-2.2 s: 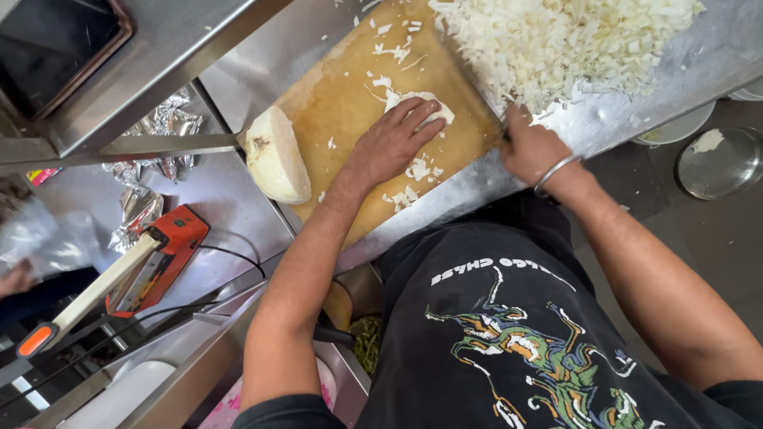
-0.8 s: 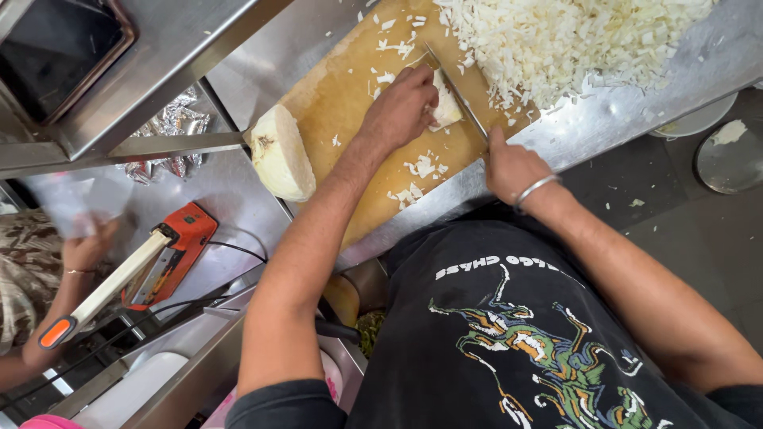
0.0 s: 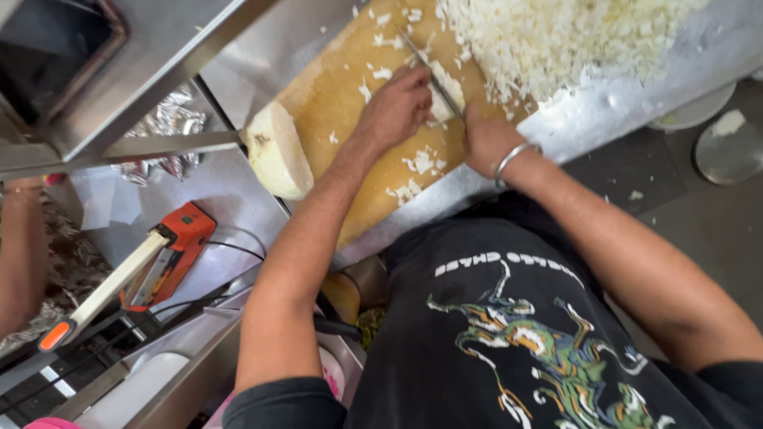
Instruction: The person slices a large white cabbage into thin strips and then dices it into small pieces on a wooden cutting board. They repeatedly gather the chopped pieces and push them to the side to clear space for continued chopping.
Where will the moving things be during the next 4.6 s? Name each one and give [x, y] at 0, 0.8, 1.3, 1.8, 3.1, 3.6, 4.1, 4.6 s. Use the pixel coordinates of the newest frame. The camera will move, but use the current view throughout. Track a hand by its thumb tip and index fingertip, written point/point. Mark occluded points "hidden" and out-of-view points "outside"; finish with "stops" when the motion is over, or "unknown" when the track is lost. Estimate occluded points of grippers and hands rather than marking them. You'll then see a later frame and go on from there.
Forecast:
black-handled chef's knife: [444, 93] [436, 103] [440, 105] [442, 97] [431, 118] [416, 124] [412, 120] [408, 138]
small bunch of sliced cabbage: [441, 95] [437, 97] [440, 89] [423, 93] stops
left hand: [427, 118]/[421, 111] [422, 119]/[424, 112] [419, 121]/[423, 114] [389, 116]/[387, 103] [393, 140]/[398, 125] [383, 140]/[388, 131] [384, 141]/[389, 136] [371, 143]/[379, 140]
right hand: [469, 147]/[476, 129] [466, 150]/[473, 131] [468, 157]/[473, 124] [463, 141]/[474, 120] [469, 164]/[475, 140] [452, 155]/[448, 130] [452, 165]/[448, 132] [444, 167]/[442, 143]

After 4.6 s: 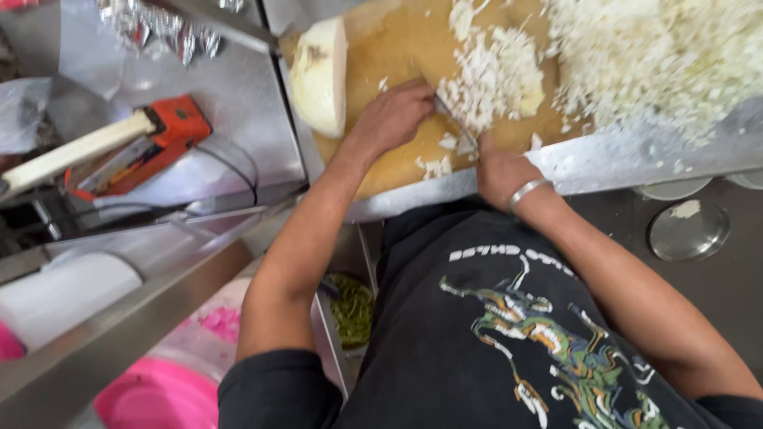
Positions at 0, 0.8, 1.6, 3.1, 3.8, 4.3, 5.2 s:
black-handled chef's knife: [454, 122] [474, 152] [640, 106] [605, 115] [755, 74] [622, 86] [508, 114]
large white cabbage wedge: [318, 79] [318, 79] [318, 79] [318, 79] [318, 79] [318, 79] [426, 88]
small bunch of sliced cabbage: [492, 79] [477, 87] hidden hidden hidden hidden hidden
left hand: [422, 112]/[429, 111] [412, 90]/[382, 74] [343, 116]/[323, 110] [570, 73]/[570, 28] [572, 98]/[551, 59] [379, 116]/[333, 99] [383, 85]/[389, 80]
right hand: [480, 161]/[484, 137] [506, 195]/[510, 175] [634, 163]/[634, 142] [614, 170]/[606, 141] [762, 153]/outside [658, 150]/[688, 120] [509, 154]/[522, 154]

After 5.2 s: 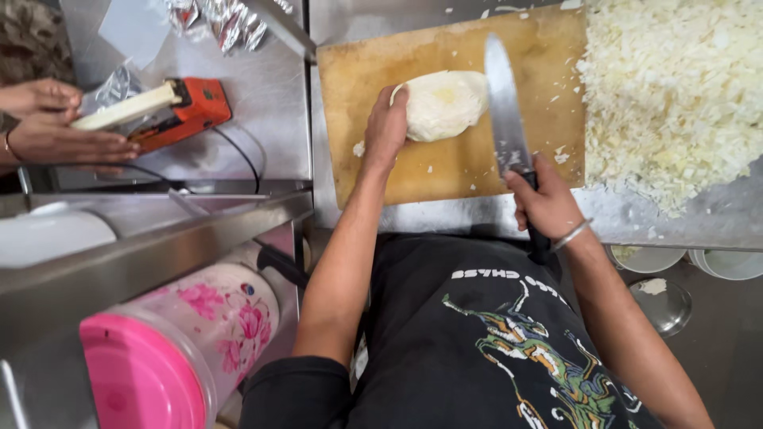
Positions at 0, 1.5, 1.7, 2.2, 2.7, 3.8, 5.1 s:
black-handled chef's knife: [513, 141] [476, 126] [525, 134] [489, 150] [477, 126] [451, 131] [522, 159]
large white cabbage wedge: [439, 105] [461, 119] [467, 114] [484, 105] [486, 98] [487, 115] [503, 115]
left hand: [402, 91]/[406, 90] [409, 90]/[419, 92] [418, 94]/[423, 97] [441, 99]/[431, 92] [439, 105]/[430, 97] [427, 107]/[435, 103] [448, 84]/[457, 85]
right hand: [507, 177]/[518, 180] [476, 156]/[483, 157] [511, 172]/[530, 171] [493, 197]/[513, 193] [481, 176]/[495, 169] [475, 185]/[480, 169] [518, 193]/[531, 193]

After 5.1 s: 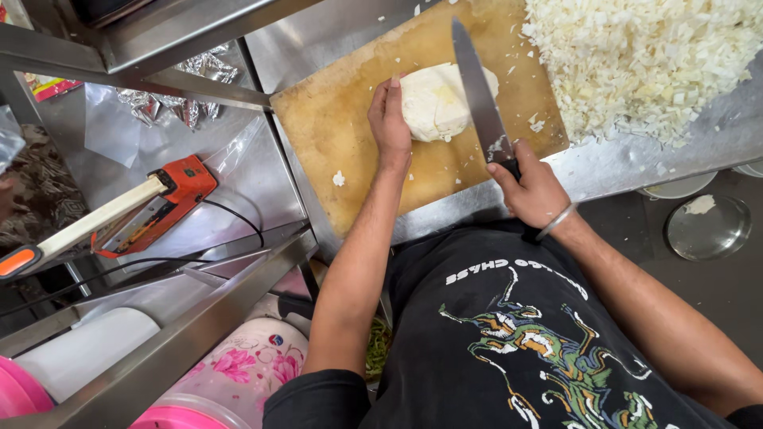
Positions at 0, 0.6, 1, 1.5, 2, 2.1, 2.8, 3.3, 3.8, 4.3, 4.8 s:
black-handled chef's knife: [491, 129] [455, 106] [468, 120] [493, 87] [493, 89] [493, 89] [493, 89] [502, 91] [509, 108] [496, 134] [490, 127]
large white cabbage wedge: [444, 101] [443, 100] [441, 120] [401, 98] [401, 95] [401, 100] [391, 94] [425, 81] [433, 105] [424, 112] [416, 102]
small cabbage core piece: hidden hidden hidden [480, 132] [466, 153] [466, 157] [723, 181] hidden hidden hidden hidden
left hand: [395, 83]/[406, 78] [392, 84]/[405, 77] [389, 97]/[395, 90] [354, 109]/[355, 100] [358, 107]/[360, 97] [361, 107]/[361, 98] [358, 103]/[370, 105] [409, 131]/[412, 104] [424, 146]/[422, 86] [404, 120]/[437, 104] [390, 126]/[438, 93]
right hand: [491, 168]/[506, 162] [447, 144]/[453, 132] [477, 162]/[480, 146] [496, 146]/[501, 111] [476, 162]/[466, 152] [476, 165]/[469, 155] [713, 186]/[740, 171] [518, 169]/[528, 130] [524, 162]/[540, 128] [509, 172]/[524, 161] [501, 165]/[515, 151]

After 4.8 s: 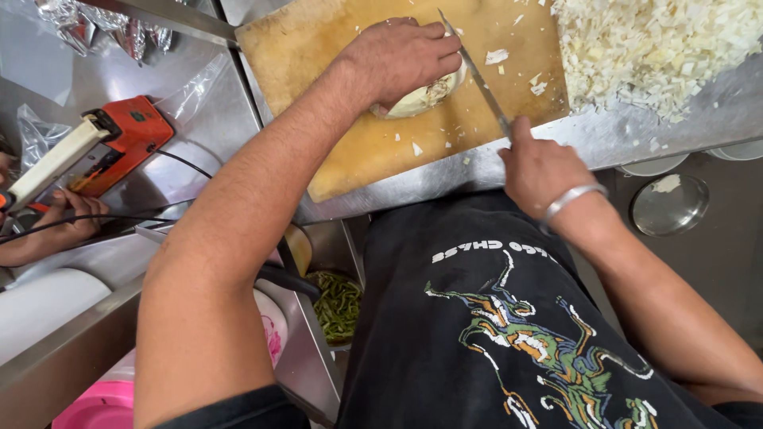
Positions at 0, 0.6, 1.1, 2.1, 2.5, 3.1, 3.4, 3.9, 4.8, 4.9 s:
black-handled chef's knife: [494, 107] [465, 87] [462, 86] [461, 84] [465, 85] [458, 92] [474, 87] [453, 89] [467, 90] [459, 86]
left hand: [386, 100]/[442, 66] [383, 110]/[439, 70] [382, 111]/[431, 68] [395, 106]/[429, 64] [399, 103]/[429, 63] [401, 103]/[423, 62] [396, 102]/[421, 63] [400, 102]/[415, 67] [401, 104]/[408, 69] [403, 102]/[407, 67]
right hand: [504, 152]/[519, 136] [471, 128]/[486, 108] [468, 130]/[480, 110] [461, 119]/[475, 100] [471, 129]/[486, 101] [458, 123]/[471, 102] [476, 132]/[493, 109] [452, 122]/[467, 104] [469, 138]/[487, 114] [454, 127]/[470, 103]

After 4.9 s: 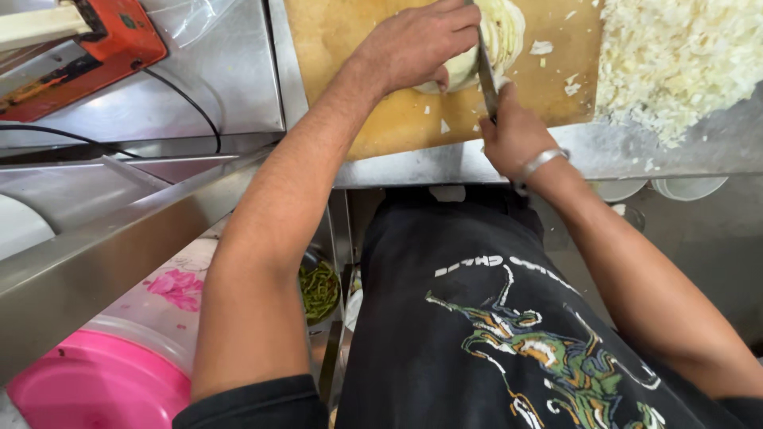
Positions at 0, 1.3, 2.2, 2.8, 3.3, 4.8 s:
black-handled chef's knife: [488, 81] [492, 90] [486, 84] [471, 76] [464, 77] [467, 91]
left hand: [441, 82]/[459, 46] [444, 87]/[449, 51] [422, 78]/[437, 56] [435, 83]/[444, 59] [430, 84]/[442, 59] [426, 83]/[423, 68]
right hand: [483, 120]/[503, 100] [494, 136]/[511, 115] [488, 132]/[505, 110] [476, 128]/[495, 100] [472, 123]/[488, 98] [480, 143]/[498, 123]

